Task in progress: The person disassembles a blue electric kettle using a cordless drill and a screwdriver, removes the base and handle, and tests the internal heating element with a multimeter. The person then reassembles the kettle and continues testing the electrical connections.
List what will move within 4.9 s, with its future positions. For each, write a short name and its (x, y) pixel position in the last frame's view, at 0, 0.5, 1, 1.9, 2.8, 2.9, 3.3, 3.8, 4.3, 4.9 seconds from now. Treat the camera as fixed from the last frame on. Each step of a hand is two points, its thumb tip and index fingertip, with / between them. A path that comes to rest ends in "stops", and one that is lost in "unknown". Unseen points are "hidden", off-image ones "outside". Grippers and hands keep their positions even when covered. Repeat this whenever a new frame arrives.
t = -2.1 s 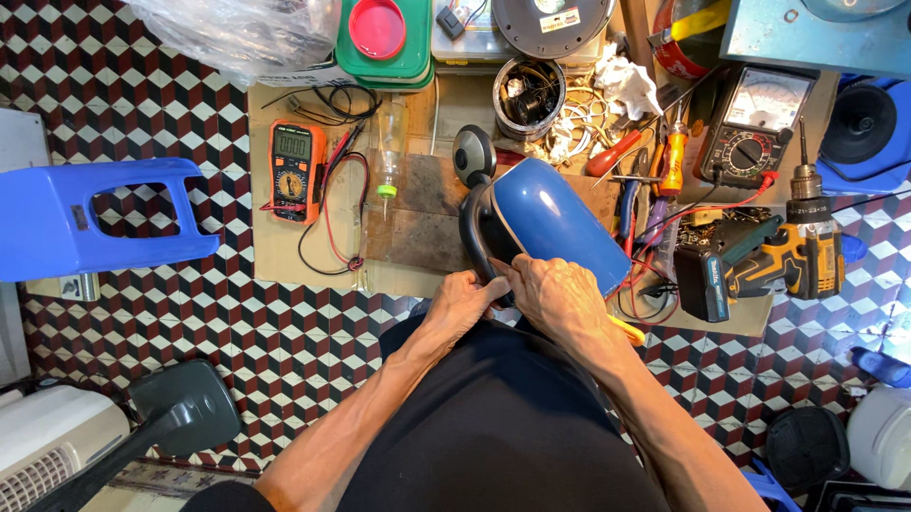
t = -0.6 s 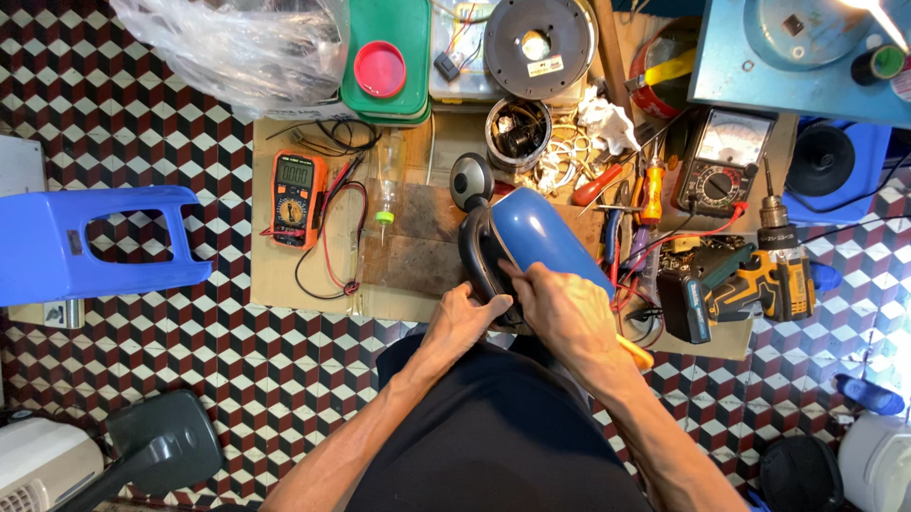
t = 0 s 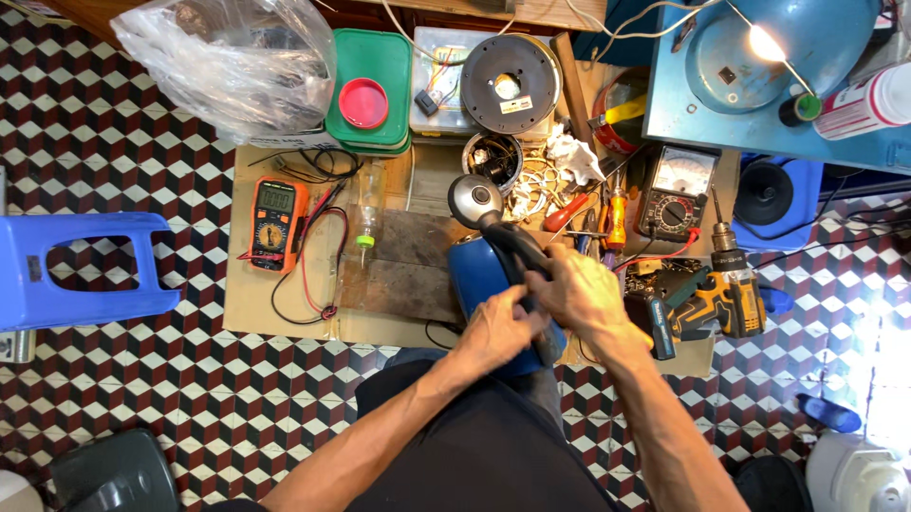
blue electric kettle: (498, 289) (516, 299) (511, 324) stops
black kettle handle cover: (521, 249) (561, 249) (539, 263) (542, 262) (538, 261) (537, 261) (537, 260) (536, 263) (526, 261) (499, 195)
knife with orange handle: (642, 337) (611, 242) (576, 295) (569, 307) (574, 295) (572, 294) (565, 296) (561, 289) (564, 299) (569, 303)
left hand: (541, 311)/(530, 288) (543, 249)/(546, 230) (523, 253)/(510, 254) (526, 256)/(515, 257) (530, 274)/(516, 260) (530, 272)/(516, 260) (528, 273)/(517, 261) (520, 265)/(515, 256) (509, 271)/(504, 260) (477, 219)/(479, 233)
right hand: (530, 279)/(550, 266) (608, 257)/(607, 241) (575, 302)/(573, 292) (569, 297)/(576, 316) (576, 300)/(579, 310) (576, 305)/(580, 316) (559, 297)/(564, 308) (557, 290)/(561, 308) (545, 305)/(564, 310) (557, 311)/(570, 304)

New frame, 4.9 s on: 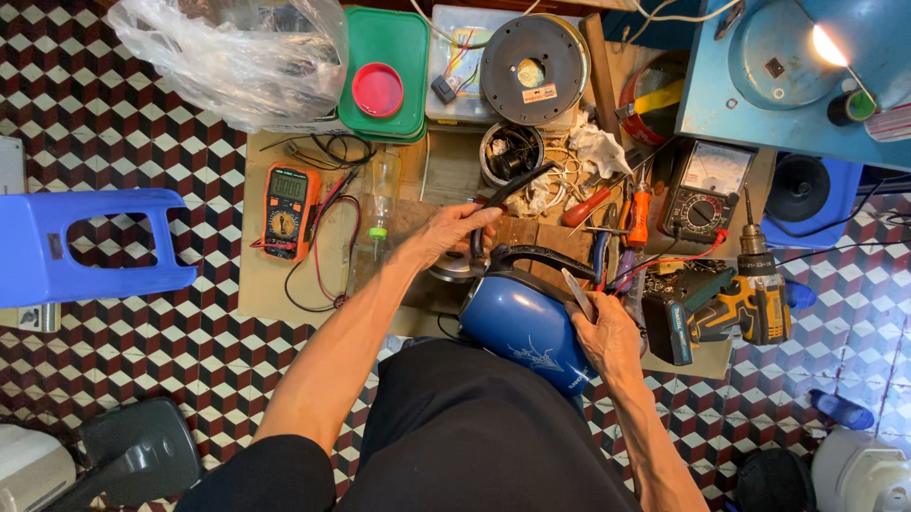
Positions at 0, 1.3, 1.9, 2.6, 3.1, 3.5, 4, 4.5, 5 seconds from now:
blue electric kettle: (527, 321) (531, 319) (538, 327) (469, 235) (474, 236) (485, 240) (497, 247) (501, 255) (500, 255)
black kettle handle cover: (515, 186) (433, 170) stops
knife with orange handle: (582, 299) (586, 296) (617, 312) (569, 297) (584, 269) (563, 237) stops
left hand: (492, 211)/(493, 224) (409, 260)/(411, 263) (492, 304)/(486, 315) (452, 276)/(439, 235) (462, 279)/(447, 232) (481, 289)/(470, 253) (500, 297)/(485, 278) stops
right hand: (570, 306)/(583, 299) (577, 307)/(590, 298) (606, 315)/(605, 342) (547, 284)/(538, 279) (570, 283)/(572, 275) (558, 278)/(564, 262) (551, 286)/(563, 265) (559, 296)/(568, 277) (562, 301)/(573, 281)

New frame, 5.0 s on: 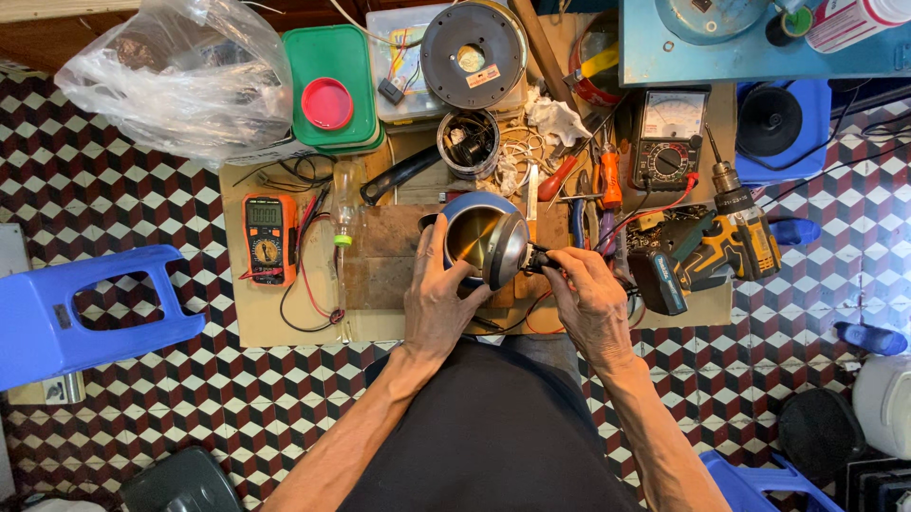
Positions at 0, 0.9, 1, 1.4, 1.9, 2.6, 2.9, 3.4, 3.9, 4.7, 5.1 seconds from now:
small brown kettle switch piece: hidden hidden hidden hidden hidden hidden hidden hidden (561, 275) (696, 65) (699, 47)
left hand: (490, 289)/(472, 270) (493, 291)/(474, 273) (493, 290)/(475, 273) (497, 294)/(478, 272) (498, 291)/(478, 272) (497, 288)/(476, 269) (497, 289)/(474, 272) (501, 289)/(477, 270) (500, 287)/(476, 271) (489, 291)/(455, 249) (489, 298)/(434, 261)
right hand: (549, 273)/(555, 251) (575, 260)/(570, 252) (575, 259)/(571, 252) (563, 264)/(567, 255) (580, 246)/(582, 240) (555, 276)/(562, 255) (555, 279)/(560, 262) (559, 279)/(563, 251) (554, 289)/(562, 272) (670, 71)/(677, 59) (667, 68)/(668, 59)

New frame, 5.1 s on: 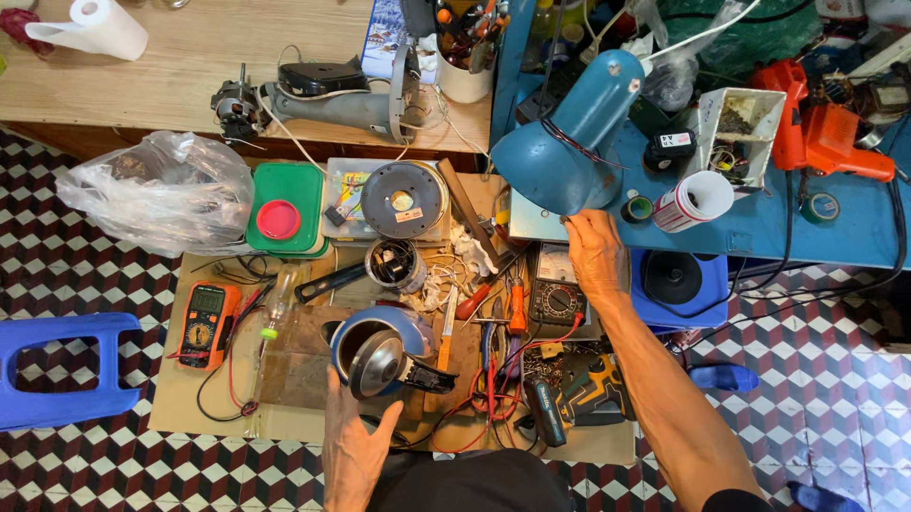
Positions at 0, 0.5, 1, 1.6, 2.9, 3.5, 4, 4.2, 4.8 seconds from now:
left hand: (398, 405)/(352, 362) (399, 403)/(349, 362) (401, 407)/(359, 381) (403, 408)/(372, 374) (352, 323)/(339, 303) (345, 324)/(338, 311) (340, 322)/(334, 310) (340, 321)/(335, 310) (362, 404)/(331, 378)
right hand: (568, 225)/(569, 218) (564, 225)/(570, 210) (547, 219)/(554, 222) (516, 260)/(508, 247) (587, 199)/(596, 199) (571, 204)/(578, 204) (724, 189)/(724, 187) (736, 189)/(734, 187) (499, 369)/(495, 332)

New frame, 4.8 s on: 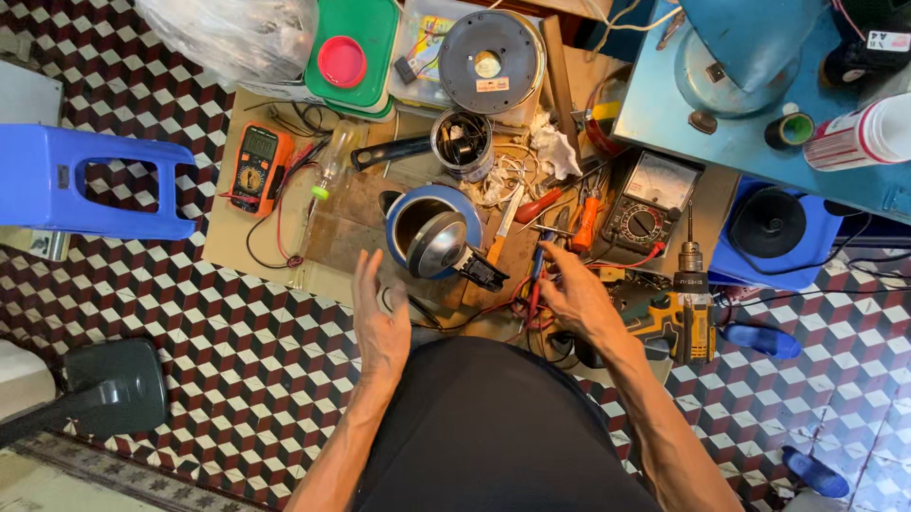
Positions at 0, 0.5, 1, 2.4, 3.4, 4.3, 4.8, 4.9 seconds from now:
blue electric kettle: (434, 232) (433, 225) (441, 211) (424, 200) (434, 210) (435, 210) (432, 211) (429, 216)
left hand: (401, 283)/(374, 250) (444, 295)/(443, 288) (440, 235)/(470, 243) (420, 203)/(434, 211) (432, 206)/(450, 220) (463, 235)/(463, 235) (420, 208)/(454, 209) (423, 220)/(457, 220)
right hand: (544, 281)/(548, 243) (495, 299)/(493, 276) (500, 289)/(507, 273) (467, 265)/(484, 250) (486, 271)/(492, 249) (485, 272)/(490, 251) (484, 270)/(485, 240) (486, 276)/(485, 244)

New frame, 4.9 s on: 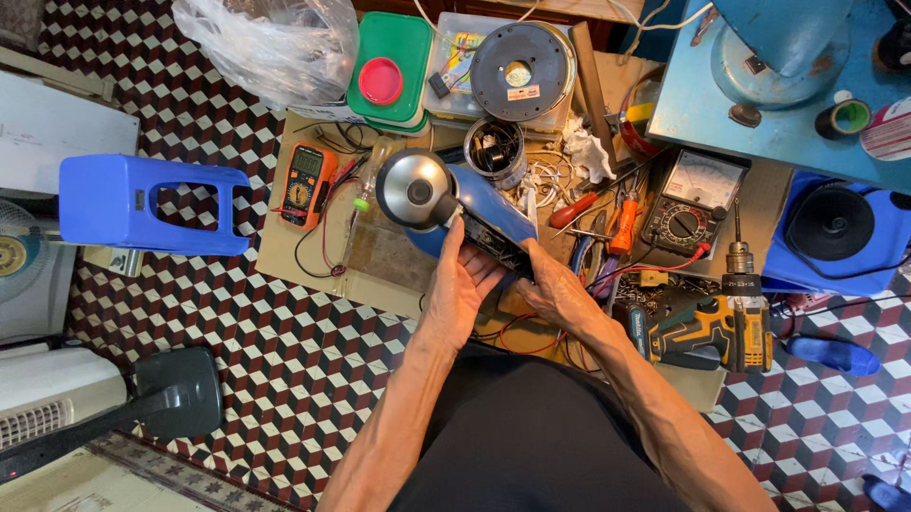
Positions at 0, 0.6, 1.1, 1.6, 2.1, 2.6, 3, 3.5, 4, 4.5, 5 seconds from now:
blue electric kettle: (463, 220) (436, 225) (436, 223) (436, 223) (441, 221) (443, 220) (436, 221) stops
yellow and black cordless drill: (717, 323) (717, 323) (717, 323) (709, 338) (824, 430) (461, 406) (456, 390) (525, 375) (534, 357) (526, 357) (555, 357)
left hand: (457, 226)/(490, 226) (470, 259)/(481, 260) (491, 271)/(486, 283) (465, 268)/(485, 274) (488, 255)/(505, 252) (500, 247)/(520, 259) (487, 250)/(512, 262) (482, 245)/(499, 255) stops
right hand: (521, 281)/(519, 250) (505, 289)/(506, 246) (717, 330)/(709, 340) (709, 300)/(712, 301) (824, 383)/(841, 376) (620, 347)/(631, 312) (589, 343)/(605, 301) (584, 343)/(602, 298) (576, 339)/(578, 290) (562, 333)/(562, 290) (572, 338)/(581, 291)

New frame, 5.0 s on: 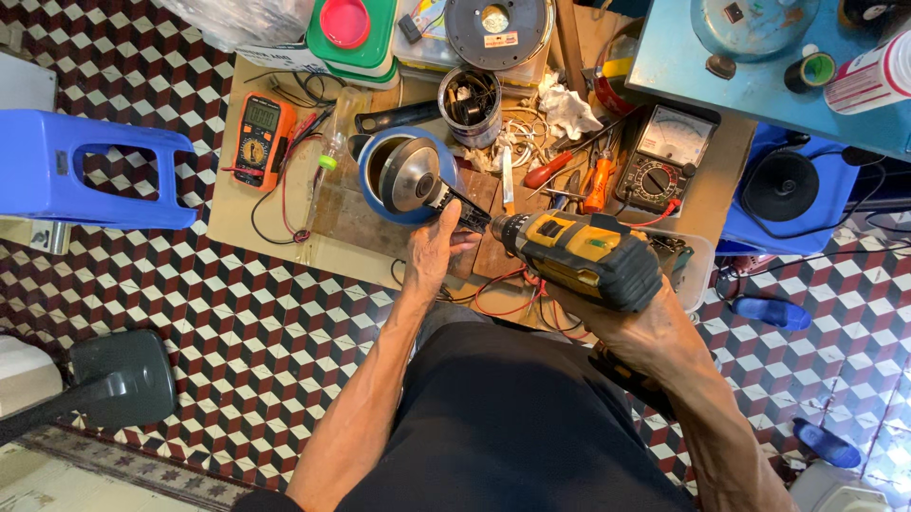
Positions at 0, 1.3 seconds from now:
yellow and black cordless drill: (587, 262) (678, 301)
left hand: (451, 207)/(471, 221) (480, 232)/(481, 216)
right hand: (554, 292)/(562, 245) (641, 330)/(650, 312)

